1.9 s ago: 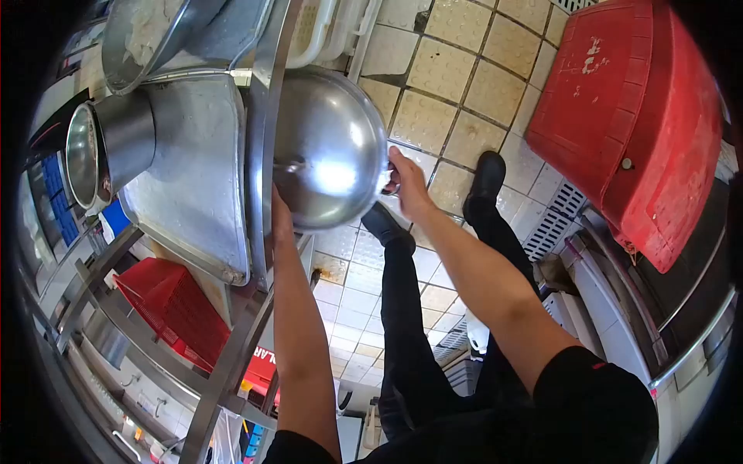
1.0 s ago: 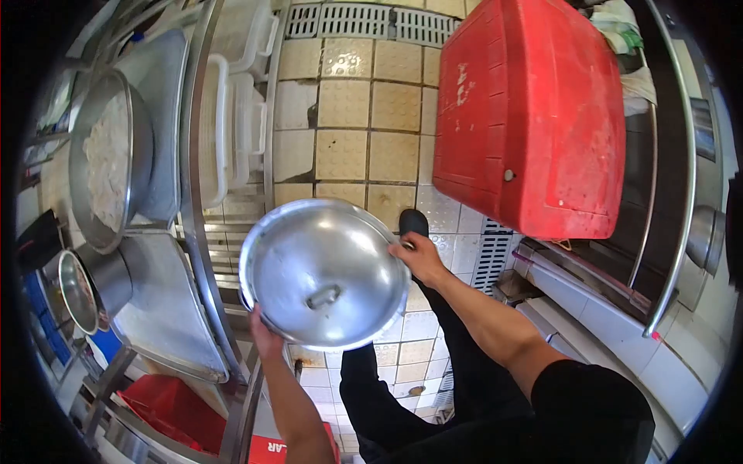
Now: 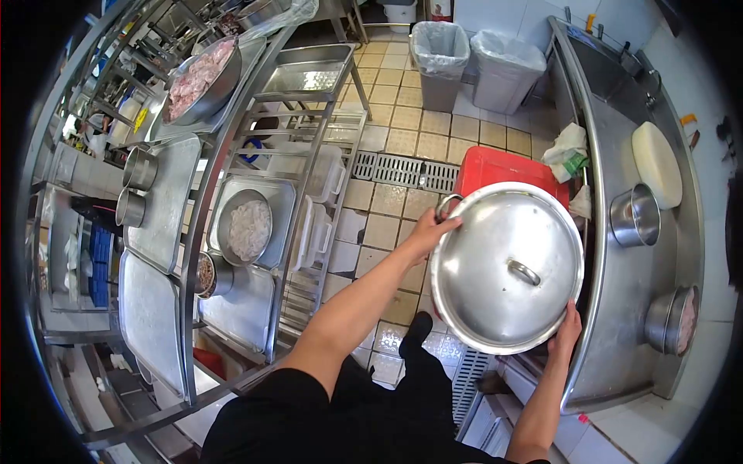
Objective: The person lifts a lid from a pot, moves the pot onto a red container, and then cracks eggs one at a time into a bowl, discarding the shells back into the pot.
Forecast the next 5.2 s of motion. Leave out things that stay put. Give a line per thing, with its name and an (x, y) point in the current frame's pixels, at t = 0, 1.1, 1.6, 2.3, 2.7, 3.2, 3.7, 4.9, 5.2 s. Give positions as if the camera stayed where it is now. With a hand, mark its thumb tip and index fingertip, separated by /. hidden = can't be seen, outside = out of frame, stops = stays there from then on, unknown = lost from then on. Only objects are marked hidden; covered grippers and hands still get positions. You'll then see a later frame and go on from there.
round steel pot lid: (507, 267) (522, 218) (316, 46) (306, 116) (301, 105) hidden hidden (318, 144) (318, 144)
large steel pot of eggs: (503, 267) (523, 249) (523, 249) (523, 249) (528, 230) (536, 235) (539, 189) (547, 190) (547, 190)
small steel mixing bowl: (635, 216) (635, 216) (635, 216) (635, 216) (635, 216) (635, 216) (635, 216) (627, 153) (627, 141)
left hand: (461, 220)/(449, 217) (357, 199)/(362, 185) (334, 123)/(334, 121) (285, 155)/(286, 158) (298, 147)/(291, 150) (378, 71)/(379, 78) (548, 43)/(549, 46) (609, 123)/(615, 128) (610, 113)/(618, 124)
right hand: (572, 301)/(562, 303) (536, 198)/(552, 205) (368, 115)/(370, 97) (549, 244)/(547, 253) (512, 195)/(509, 214) (533, 197)/(535, 213) (508, 156)/(512, 165) (487, 169)/(483, 192) (483, 174)/(481, 192)

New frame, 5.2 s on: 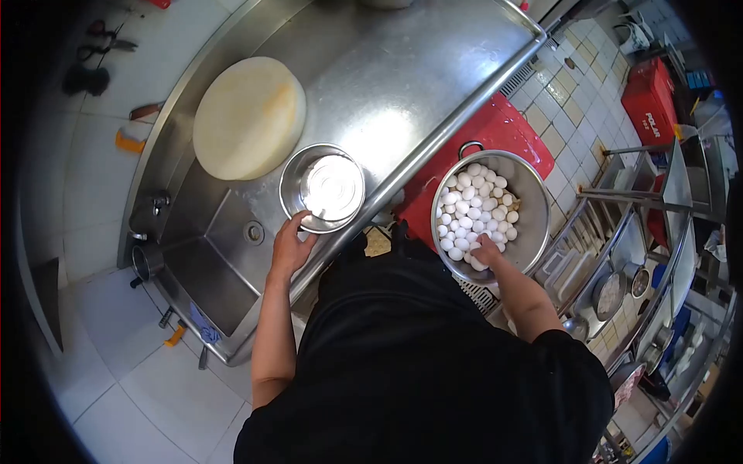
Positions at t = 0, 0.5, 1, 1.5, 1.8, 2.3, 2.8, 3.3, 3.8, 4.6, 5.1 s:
white egg: hidden hidden (474, 256) (392, 195) (405, 172) (335, 180) (316, 182) (298, 184) (263, 354) hidden hidden
white egg: hidden hidden (483, 264) (407, 233) (394, 224) (367, 207) (389, 186) (408, 170) (424, 156) (345, 170) (315, 180)
white egg: hidden hidden (465, 253) (399, 216) (304, 211) (316, 196) (298, 192) (285, 204) hidden hidden hidden
left hand: (315, 234)/(309, 214) (297, 241)/(273, 212) (301, 241)/(276, 214) (400, 236)/(398, 207) (289, 203)/(301, 193) (336, 199)/(327, 169) (312, 193)/(307, 170) (306, 199)/(291, 174) (273, 356)/(260, 353) (324, 189)/(320, 159) (304, 194)/(304, 169)
right hand: (471, 253)/(477, 240) (464, 253)/(472, 248) (465, 248)/(463, 248) (403, 187)/(385, 193) (401, 182)/(405, 161) (339, 179)/(337, 170) (322, 186)/(315, 171) (312, 187)/(308, 171) (419, 153)/(418, 146) (348, 164)/(345, 161) (316, 182)/(312, 169)

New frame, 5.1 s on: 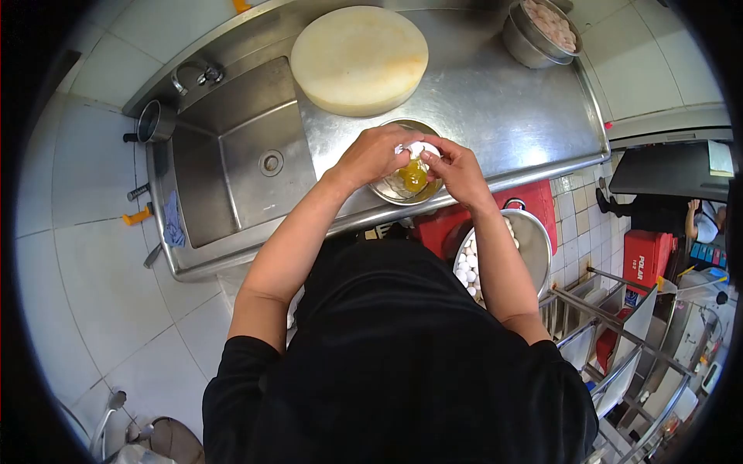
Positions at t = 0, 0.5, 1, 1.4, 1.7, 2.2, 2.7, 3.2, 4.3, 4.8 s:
white egg: (421, 151) (270, 217) hidden hidden hidden hidden hidden hidden hidden hidden
white egg: hidden (255, 229) (232, 246) (446, 176) (465, 187) (430, 166) (415, 165) hidden hidden hidden
white egg: hidden hidden hidden hidden hidden hidden hidden (498, 223) (473, 184) (431, 163)
white egg: hidden hidden hidden hidden hidden hidden hidden hidden (475, 198) (436, 189)
left hand: (406, 156)/(421, 136) (281, 228)/(271, 204) (221, 224)/(221, 217) (441, 142)/(443, 147) (437, 149)/(426, 141) (425, 175)/(437, 157) (413, 175)/(419, 150) (219, 273)/(223, 267) (427, 138)/(432, 109) (429, 177)/(439, 155)
right hand: (422, 153)/(419, 140) (439, 137)/(427, 135) (451, 162)/(452, 149) (444, 191)/(452, 165) (465, 194)/(470, 176) (439, 167)/(423, 157) (424, 175)/(424, 156) (494, 222)/(506, 225) (465, 190)/(474, 175) (439, 162)/(425, 153)

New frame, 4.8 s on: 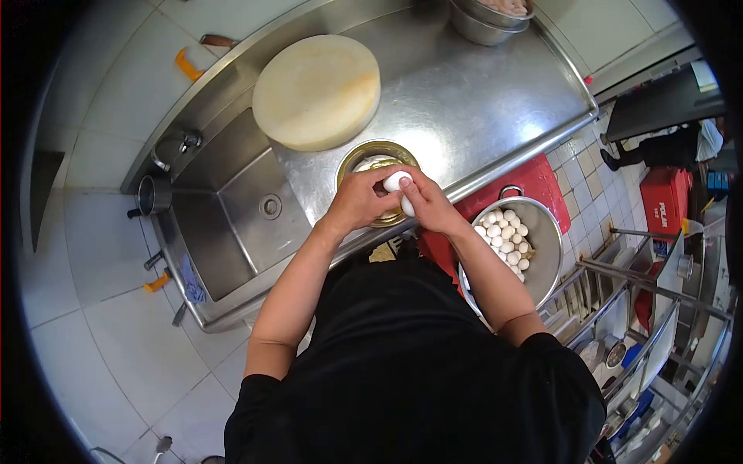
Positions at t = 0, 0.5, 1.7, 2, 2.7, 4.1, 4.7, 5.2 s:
white egg: (397, 181) (381, 186) (373, 174) (364, 171) (335, 163) hidden hidden hidden
white egg: (409, 205) hidden (396, 166) (381, 165) (342, 159) hidden hidden hidden
white egg: hidden hidden hidden hidden hidden (508, 215) (463, 186) (475, 214)
left hand: (398, 196)/(404, 171) (375, 197)/(381, 170) (390, 178)/(391, 155) (375, 176)/(385, 152) (343, 170)/(340, 156) (193, 289)/(178, 291) (359, 177)/(357, 175) (353, 175)/(349, 176)
right hand: (404, 179)/(390, 173) (384, 192)/(379, 176) (400, 163)/(397, 161) (381, 169)/(379, 162) (467, 152)/(470, 142) (503, 221)/(508, 207) (456, 192)/(465, 174) (467, 218)/(479, 203)

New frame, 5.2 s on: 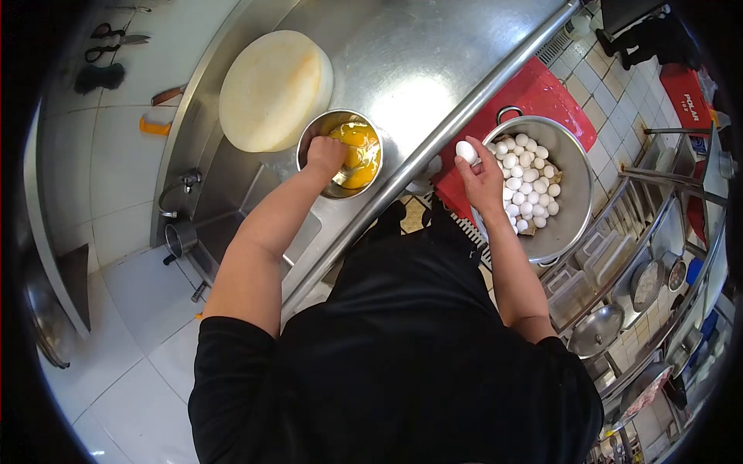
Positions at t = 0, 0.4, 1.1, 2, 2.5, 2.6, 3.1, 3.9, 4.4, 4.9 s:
white egg: (467, 152) (466, 146) (437, 131) (346, 153) (344, 154) (345, 154) (346, 152) (345, 155) (342, 157) (338, 157)
left hand: (336, 154)/(333, 156) (309, 160)/(305, 161) (316, 174)/(313, 168) (349, 166)/(347, 141) (348, 165)/(344, 141) (349, 163)/(344, 139) (353, 157)/(346, 137) (349, 165)/(344, 144) (345, 167)/(341, 147) (341, 166)/(337, 146)
right hand: (458, 159)/(468, 139) (459, 154)/(467, 134) (435, 142)/(436, 120) (351, 143)/(342, 147) (346, 152)/(342, 150) (345, 152)/(342, 149) (346, 147)/(342, 144) (345, 151)/(344, 155) (342, 153)/(341, 157) (339, 153)/(336, 156)

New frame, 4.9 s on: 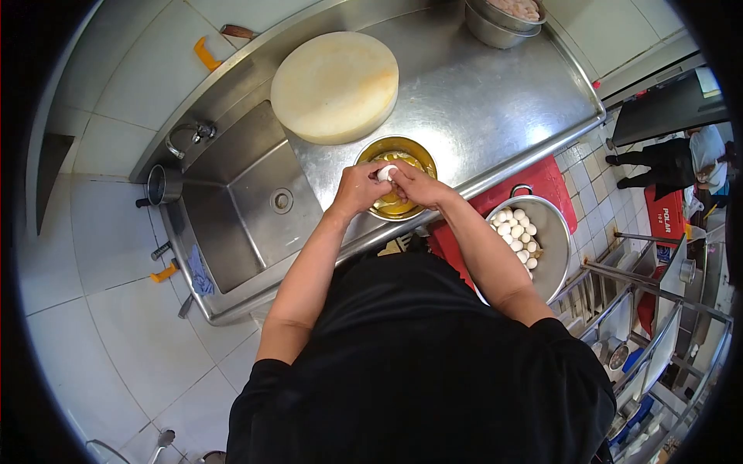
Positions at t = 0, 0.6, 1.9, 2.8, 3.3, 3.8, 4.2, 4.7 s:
white egg: (387, 173) (393, 161) (393, 166) (350, 155) (287, 206) (249, 314) hidden hidden
left hand: (389, 182)/(390, 163) (386, 168)/(392, 147) (385, 177)/(387, 161) (346, 165)/(339, 153) (290, 212)/(290, 200) (252, 321)/(248, 312) (276, 334)/(267, 343) (246, 338)/(246, 340)
right hand: (389, 170)/(381, 171) (405, 163)/(399, 146) (414, 166)/(413, 164) (375, 153)/(367, 142) (292, 209)/(284, 198) (290, 184)/(282, 172) (403, 135)/(406, 108) (508, 225)/(515, 222)

